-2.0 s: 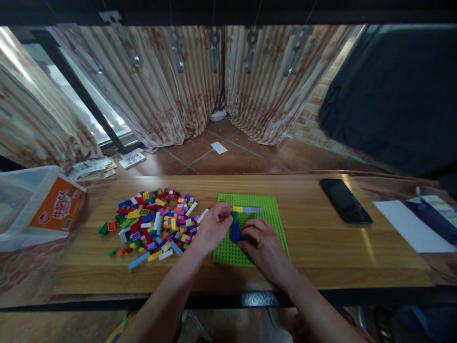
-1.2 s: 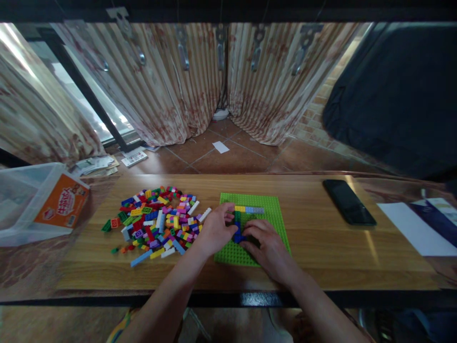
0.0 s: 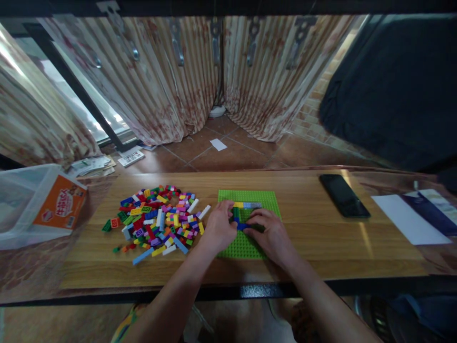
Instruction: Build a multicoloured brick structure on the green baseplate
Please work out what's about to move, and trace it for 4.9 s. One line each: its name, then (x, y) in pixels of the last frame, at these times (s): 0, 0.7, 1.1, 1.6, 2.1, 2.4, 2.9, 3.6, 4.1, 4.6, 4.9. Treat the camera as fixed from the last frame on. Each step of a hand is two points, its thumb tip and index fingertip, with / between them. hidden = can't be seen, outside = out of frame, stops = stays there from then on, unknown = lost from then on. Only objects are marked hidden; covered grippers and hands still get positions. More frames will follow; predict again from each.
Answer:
left hand: (232, 223)/(235, 206) (232, 221)/(234, 207) (229, 210)/(232, 203) (229, 223)/(232, 220) (238, 224)/(233, 223) (237, 224)/(233, 222) (238, 228)/(234, 227) (230, 216)/(228, 221) (236, 230)/(235, 192) stops
right hand: (245, 229)/(244, 227) (247, 230)/(246, 221) (266, 211)/(263, 213) (253, 223)/(248, 223) (250, 223)/(244, 224) (249, 222)/(243, 224) (248, 223)/(242, 224) (268, 210)/(259, 209) (271, 206)/(265, 205) (269, 205)/(263, 205) (266, 208)/(261, 202)

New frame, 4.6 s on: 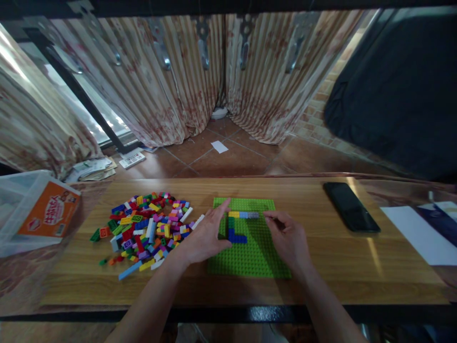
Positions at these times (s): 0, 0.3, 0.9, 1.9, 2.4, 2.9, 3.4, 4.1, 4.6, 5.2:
grey brick: (253, 215) (253, 215) (254, 213) (261, 214) hidden hidden hidden hidden hidden (267, 217)
left hand: (229, 243)/(230, 200) (230, 243)/(231, 202) (246, 246)/(245, 216) (250, 248)/(246, 217) (237, 234)/(239, 217) (240, 236)/(241, 219) (241, 236)/(242, 219) (242, 236)/(241, 219) (243, 237)/(242, 219) (231, 233)/(233, 219)
right hand: (267, 217)/(262, 216) (264, 220)/(260, 213) (258, 218)/(254, 208) (262, 216)/(260, 214) (246, 220)/(242, 212) (246, 219)/(242, 218) (246, 220)/(242, 218) (243, 219)/(241, 219) (244, 218)/(242, 219) (244, 214)/(245, 207)

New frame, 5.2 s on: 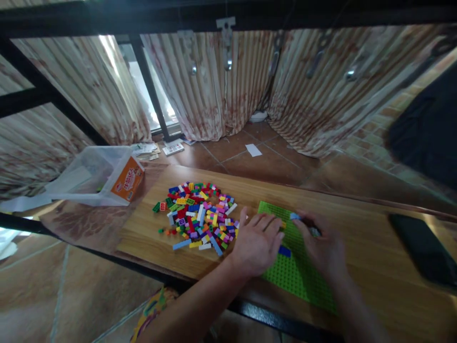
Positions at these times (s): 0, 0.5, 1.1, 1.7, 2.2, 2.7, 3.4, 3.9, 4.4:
light blue brick: (295, 217) (249, 209) (227, 218) hidden hidden hidden hidden hidden hidden
left hand: (283, 235)/(284, 223) outside/(337, 335) (317, 306)/(311, 301) (278, 257)/(280, 258) (249, 219)/(256, 225) (263, 231)/(267, 230) (266, 235)/(269, 232) (268, 238)/(272, 230) (267, 239)/(273, 231)
right hand: (296, 221)/(296, 214) (248, 212)/(248, 211) (234, 221)/(231, 220) (191, 237)/(188, 236) (294, 219)/(293, 216) (291, 222)/(283, 217) (290, 227)/(287, 220) (287, 223)/(282, 224) (287, 224)/(281, 226)

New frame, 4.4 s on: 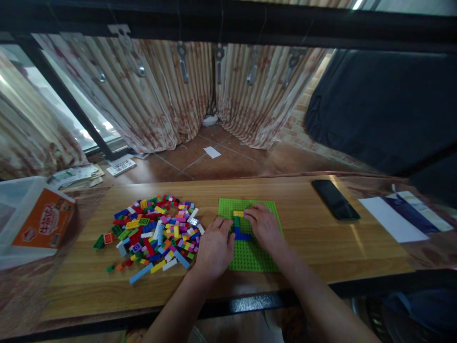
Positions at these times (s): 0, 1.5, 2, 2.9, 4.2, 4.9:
left hand: (231, 234)/(235, 224) (247, 227)/(246, 211) (254, 229)/(250, 214) (237, 223)/(236, 208) (244, 230)/(249, 214) (245, 229)/(248, 216)
right hand: (246, 213)/(242, 217) (255, 215)/(251, 215) (254, 214)/(250, 216) (259, 215)/(253, 208) (252, 214)/(248, 214) (251, 215)/(248, 214)

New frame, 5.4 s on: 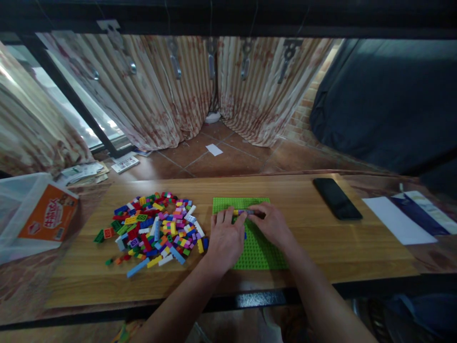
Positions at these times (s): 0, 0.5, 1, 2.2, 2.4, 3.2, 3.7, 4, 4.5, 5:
left hand: (241, 227)/(245, 214) (243, 228)/(243, 212) (247, 229)/(246, 213) (189, 196)/(194, 189) (181, 196)/(184, 189) (146, 193)/(150, 190) (171, 197)/(174, 194) (156, 196)/(159, 191) (130, 197)/(131, 194) (137, 196)/(137, 193)
right hand: (249, 215)/(247, 211) (256, 211)/(250, 208) (256, 210)/(250, 207) (211, 253)/(208, 245) (204, 256)/(202, 244) (195, 226)/(194, 219) (191, 225)/(187, 221) (190, 228)/(187, 226) (184, 235)/(179, 233) (177, 246)/(175, 244)

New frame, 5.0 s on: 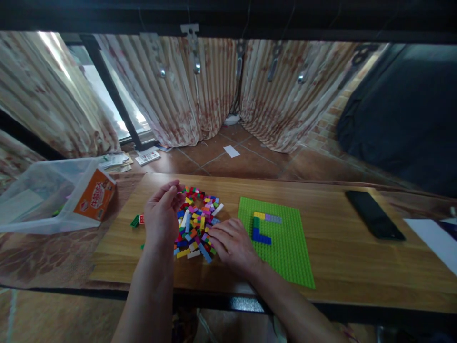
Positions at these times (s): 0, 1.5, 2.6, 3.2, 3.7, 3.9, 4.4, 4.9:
dark green sloped brick: (135, 221) (135, 221) (135, 221) (135, 221) (182, 222) (202, 223) (258, 225) (282, 235)
left hand: (180, 187)/(178, 184) (177, 189)/(176, 185) (80, 204)/(79, 199) (72, 206)/(70, 203) (66, 209)/(61, 205) (70, 209)/(60, 205) (156, 186)/(155, 182) (260, 226)/(266, 224)
right hand: (209, 239)/(206, 237) (210, 251)/(213, 250) (184, 222)/(182, 214) (182, 219)/(181, 216) (132, 228)/(133, 232) (122, 234)/(126, 235) (258, 230)/(257, 220) (290, 239)/(283, 231)

